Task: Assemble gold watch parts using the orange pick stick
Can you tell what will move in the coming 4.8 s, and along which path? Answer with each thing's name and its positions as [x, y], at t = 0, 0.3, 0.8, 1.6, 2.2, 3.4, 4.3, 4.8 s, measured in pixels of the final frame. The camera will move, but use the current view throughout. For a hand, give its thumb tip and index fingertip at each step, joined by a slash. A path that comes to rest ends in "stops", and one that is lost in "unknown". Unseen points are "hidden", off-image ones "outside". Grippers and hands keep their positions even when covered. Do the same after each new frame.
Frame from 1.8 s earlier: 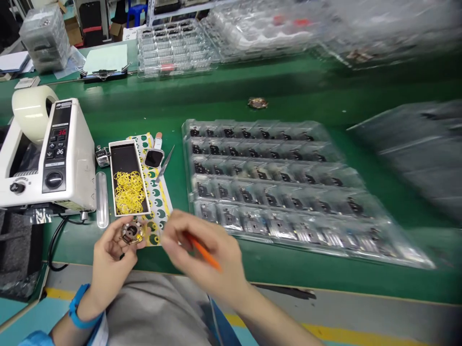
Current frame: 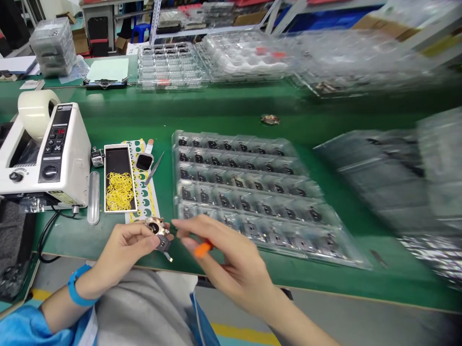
orange pick stick: [204, 249] [207, 286] [203, 242] [188, 248] [167, 260] [177, 271] [199, 253] [191, 254]
gold watch case: [157, 230] [163, 241] [155, 240] [151, 239] [143, 238] [148, 250] [145, 246] [150, 249]
small black watch module: [163, 244] [163, 255] [159, 240] [154, 238] hidden hidden hidden hidden
left hand: [170, 237]/[162, 252] [169, 245]/[163, 260] [152, 248]/[158, 218] [160, 238]/[158, 227] [150, 236]/[154, 237] [148, 249]/[157, 239] [141, 241]/[151, 239] [51, 223]/[68, 214]
right hand: [185, 239]/[161, 231] [188, 262]/[164, 263] [167, 236]/[168, 246] [162, 234]/[161, 244] [159, 241]/[155, 240] [156, 246]/[151, 245] [162, 234]/[168, 267] unknown

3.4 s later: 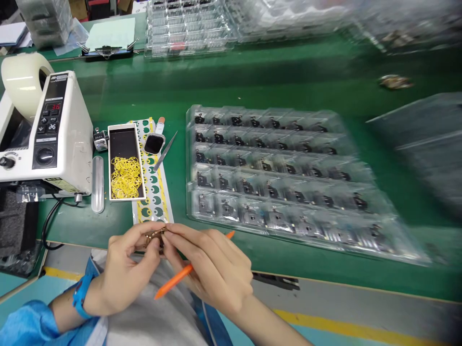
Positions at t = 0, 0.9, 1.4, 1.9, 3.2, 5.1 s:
orange pick stick: [192, 266] [218, 246] [208, 248] [198, 250] [198, 249] hidden
gold watch case: [154, 236] [153, 232] [158, 234] [164, 235] [157, 249] [176, 104]
left hand: [157, 240]/[167, 230] [148, 231]/[160, 229] [48, 214]/[68, 204] [39, 200]/[47, 216] [165, 254]/[156, 268] outside
right hand: [167, 238]/[161, 238] [174, 226]/[179, 259] unknown

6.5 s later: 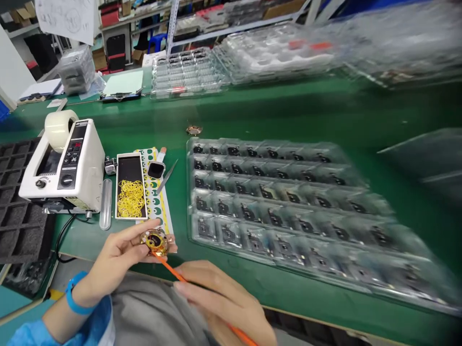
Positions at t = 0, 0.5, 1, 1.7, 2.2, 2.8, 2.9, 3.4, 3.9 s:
orange pick stick: [206, 300] [244, 292] [227, 258] [243, 326] [182, 277] [164, 212] [151, 205] [224, 163] [182, 258]
gold watch case: [155, 241] [160, 247] [167, 263] [153, 254] [157, 252] [133, 241] [132, 241] [137, 235] [149, 229]
left hand: [153, 244]/[160, 220] [160, 246]/[169, 231] [168, 261]/[182, 247] [167, 255]/[163, 248] [159, 261]/[168, 240] [143, 242]/[141, 233] [141, 242]/[139, 236] [141, 241]/[142, 224] [164, 241]/[163, 244]
right hand: [194, 293]/[170, 288] [205, 276]/[186, 273] [200, 251]/[187, 253] [204, 282]/[183, 278] [169, 251]/[161, 250] [150, 214]/[153, 228] [158, 202]/[155, 208] [224, 164]/[214, 166] [164, 234]/[150, 230]

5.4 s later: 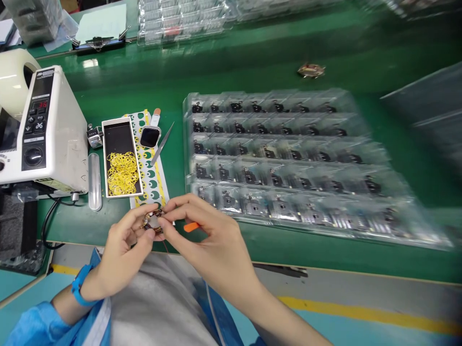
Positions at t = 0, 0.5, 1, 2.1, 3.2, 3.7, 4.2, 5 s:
orange pick stick: [193, 227] [183, 217] [230, 275] [216, 265] [192, 239] hidden hidden [210, 239]
gold watch case: [154, 222] [152, 220] [161, 216] [162, 219] [152, 230] hidden hidden [174, 244]
small black watch module: [154, 222] [152, 221] [160, 214] hidden hidden hidden hidden hidden
piece of clear tape: hidden hidden hidden hidden hidden [28, 202] [82, 226] [173, 243]
left hand: [158, 227]/[161, 208] [160, 216]/[155, 209] [174, 215]/[153, 214] [172, 222]/[168, 216] [145, 232]/[161, 224] [18, 202]/[42, 208] [85, 227]/[85, 250] [168, 240]/[169, 258]
right hand: [163, 217]/[161, 229] [161, 213]/[163, 221] [182, 238]/[167, 242] [182, 229]/[178, 230] [159, 232]/[158, 249] unknown

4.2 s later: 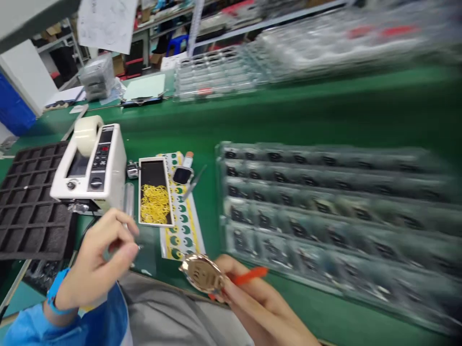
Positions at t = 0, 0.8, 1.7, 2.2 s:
orange pick stick: hidden [251, 283] [248, 279] [290, 275]
gold watch case: hidden [210, 279] [213, 288] [204, 252]
piece of clear tape: [131, 236] [210, 278] [213, 288] hidden
left hand: [134, 237]/[132, 256] [204, 273]/[204, 293] [234, 329]/[245, 281] [211, 252]/[204, 250]

